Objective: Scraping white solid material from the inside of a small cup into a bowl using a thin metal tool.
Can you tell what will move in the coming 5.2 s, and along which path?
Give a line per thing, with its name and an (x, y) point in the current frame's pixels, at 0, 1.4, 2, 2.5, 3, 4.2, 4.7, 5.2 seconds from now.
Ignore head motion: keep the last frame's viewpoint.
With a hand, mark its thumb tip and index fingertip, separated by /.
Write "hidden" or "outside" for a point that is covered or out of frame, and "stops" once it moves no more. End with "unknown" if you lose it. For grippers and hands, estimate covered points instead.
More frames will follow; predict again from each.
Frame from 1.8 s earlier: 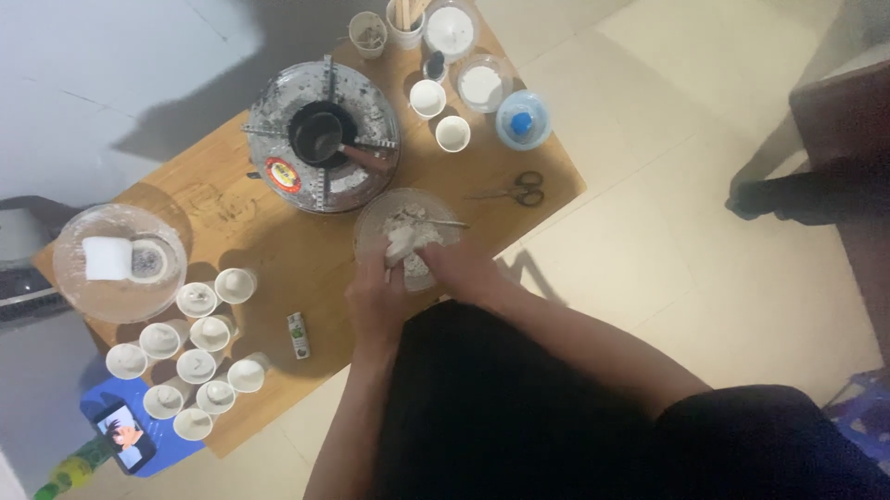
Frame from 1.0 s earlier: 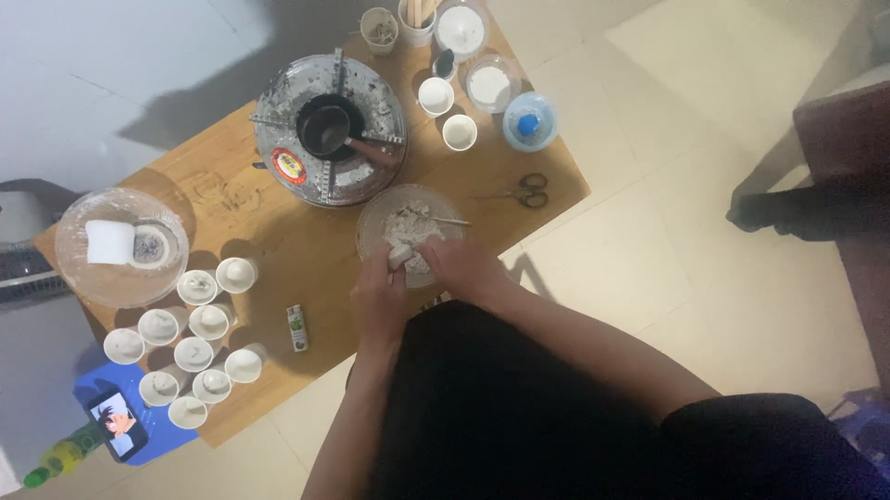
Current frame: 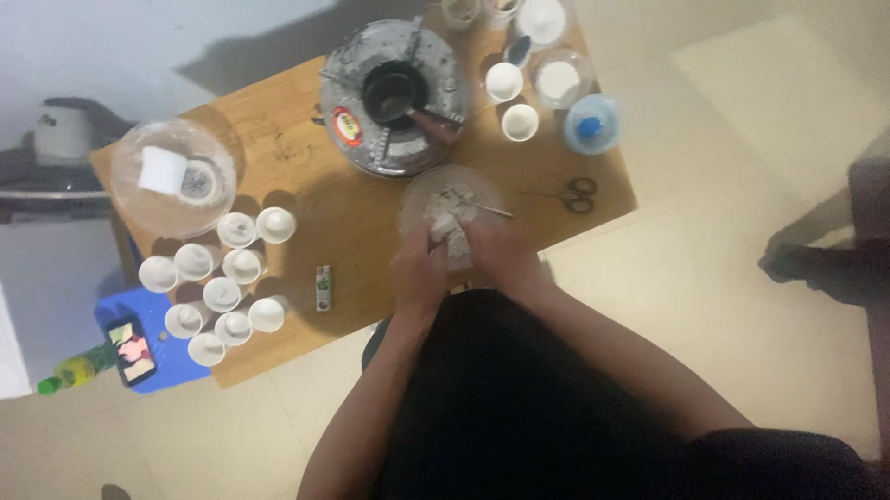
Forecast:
left hand: (446, 237)/(436, 220) (434, 235)/(427, 237) (447, 223)/(430, 220) (445, 228)/(429, 224) (438, 232)/(424, 224) (436, 230)/(423, 219) (432, 234)/(420, 222) (439, 234)/(432, 224)
right hand: (464, 230)/(476, 233) (448, 219)/(462, 243) (452, 222)/(458, 246) (448, 222)/(459, 246) (450, 236)/(468, 246) (459, 222)/(470, 249) (457, 222)/(466, 245) (451, 216)/(467, 239)

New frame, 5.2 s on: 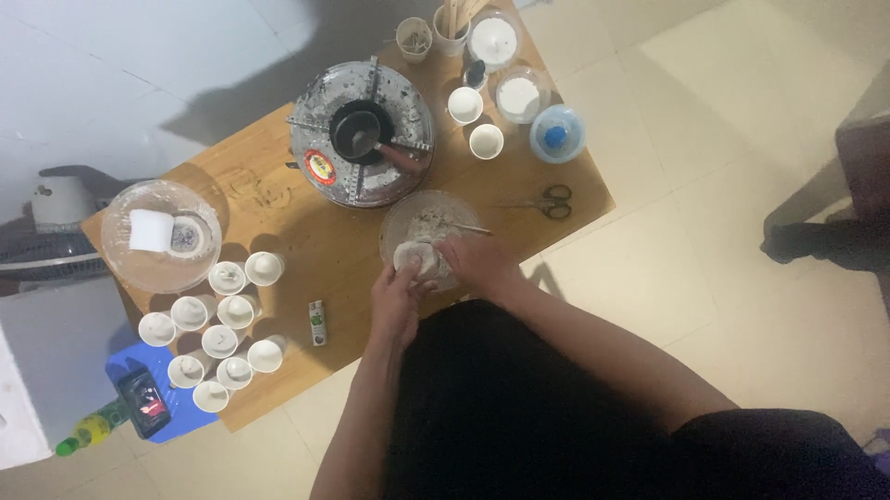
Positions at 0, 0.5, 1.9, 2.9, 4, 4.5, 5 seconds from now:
left hand: (420, 258)/(414, 247) (420, 257)/(410, 249) (415, 259)/(411, 252) (415, 256)/(408, 247) (412, 262)/(400, 251) stops
right hand: (429, 239)/(450, 257) (429, 241)/(451, 258) (444, 253)/(433, 244) (460, 254)/(453, 245) (449, 262)/(448, 262) stops

